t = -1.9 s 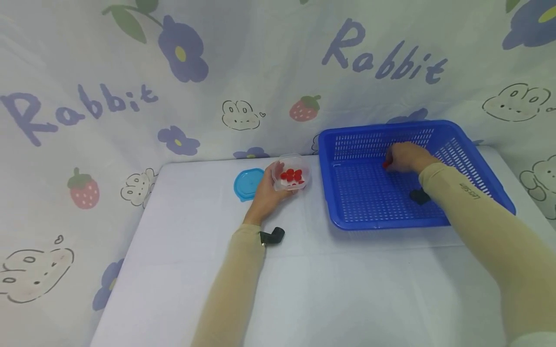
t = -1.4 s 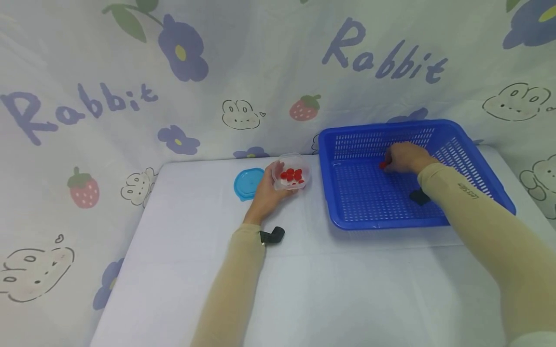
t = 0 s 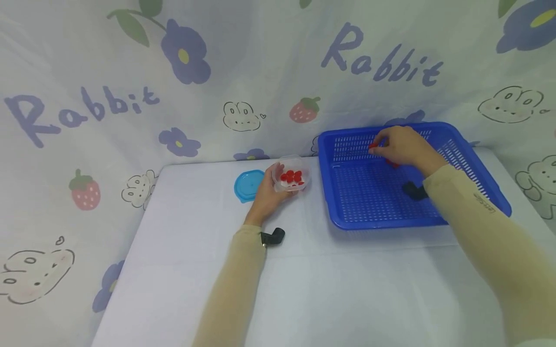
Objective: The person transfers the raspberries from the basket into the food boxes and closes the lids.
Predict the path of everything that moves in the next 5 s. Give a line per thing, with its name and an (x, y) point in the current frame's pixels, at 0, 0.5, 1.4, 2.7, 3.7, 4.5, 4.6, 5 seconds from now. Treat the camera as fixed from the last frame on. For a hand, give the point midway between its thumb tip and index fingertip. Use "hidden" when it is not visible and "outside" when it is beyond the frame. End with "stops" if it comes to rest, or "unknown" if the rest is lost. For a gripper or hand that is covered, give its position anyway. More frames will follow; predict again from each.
red raspberry: (372, 147) (362, 152) (323, 170) (280, 175) (284, 176) (284, 174) (284, 175) hidden
right hand: (364, 149) (353, 156) (312, 175) (268, 175) (280, 169) (280, 168) (280, 167) (275, 167)

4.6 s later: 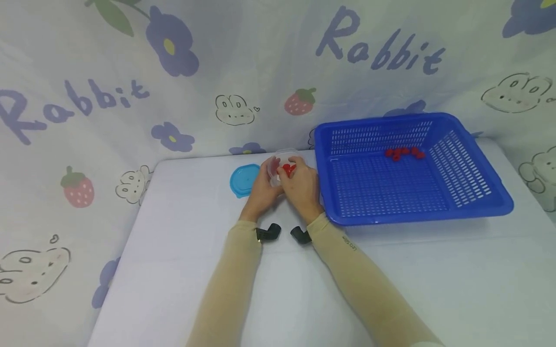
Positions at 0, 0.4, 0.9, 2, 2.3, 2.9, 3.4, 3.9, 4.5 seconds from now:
right hand: (275, 162) (269, 162) (259, 166) (284, 166) (300, 162) (325, 153) (349, 139) (368, 121) (382, 125)

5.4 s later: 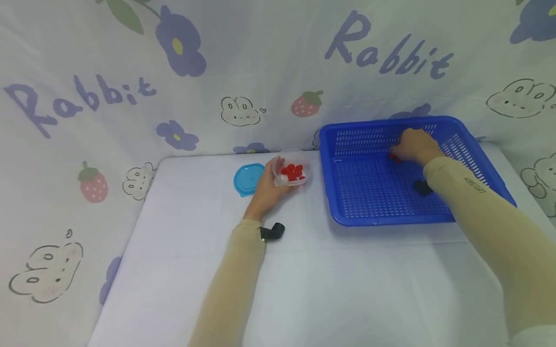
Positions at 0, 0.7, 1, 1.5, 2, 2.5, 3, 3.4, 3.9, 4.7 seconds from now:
red raspberry: (393, 155) hidden hidden hidden (384, 148) (379, 145) (372, 139) (365, 141) (351, 145) (325, 143)
right hand: (391, 153) (386, 161) (386, 161) (386, 159) (378, 151) (372, 147) (363, 144) (356, 147) (343, 150) (316, 148)

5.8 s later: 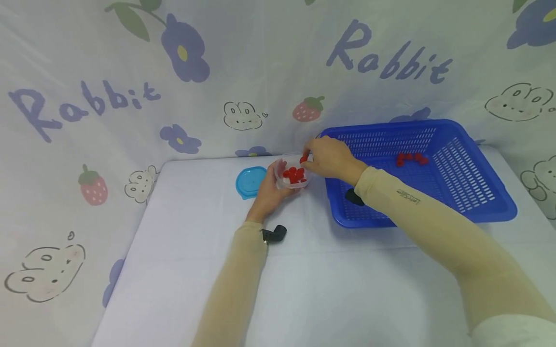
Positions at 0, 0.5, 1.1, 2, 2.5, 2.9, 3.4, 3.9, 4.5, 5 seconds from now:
red raspberry: (303, 159) (301, 173) hidden hidden hidden hidden hidden hidden hidden hidden
right hand: (295, 161) (296, 163) (304, 159) (331, 154) (353, 154) (372, 150) (385, 151) (394, 156) (394, 162) (393, 165)

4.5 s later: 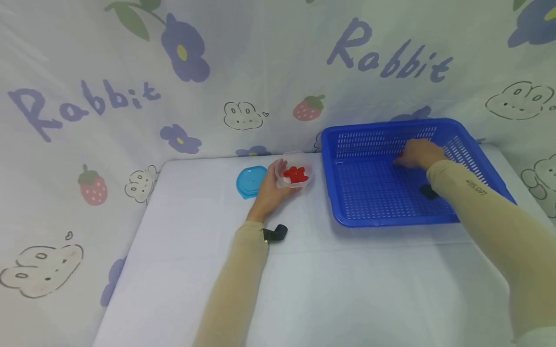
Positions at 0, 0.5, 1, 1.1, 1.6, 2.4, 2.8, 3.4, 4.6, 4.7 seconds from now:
red raspberry: (400, 160) (399, 158) (400, 159) (400, 159) (393, 157) (380, 153) (372, 152) (358, 147) (323, 153) (319, 155)
right hand: (395, 161) (394, 164) (394, 164) (395, 164) (393, 159) (373, 157) (364, 154) (350, 150) (312, 157) (309, 158)

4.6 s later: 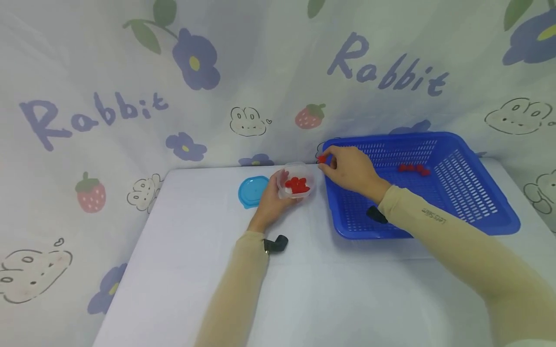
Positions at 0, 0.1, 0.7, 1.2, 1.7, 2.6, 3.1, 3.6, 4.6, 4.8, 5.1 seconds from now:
red raspberry: (322, 159) (319, 160) (304, 166) (302, 170) (301, 182) hidden hidden hidden hidden hidden hidden
right hand: (312, 163) (309, 164) (296, 169) (294, 172) (293, 172) (324, 166) (346, 165) (367, 162) (394, 157) (397, 159) (395, 164)

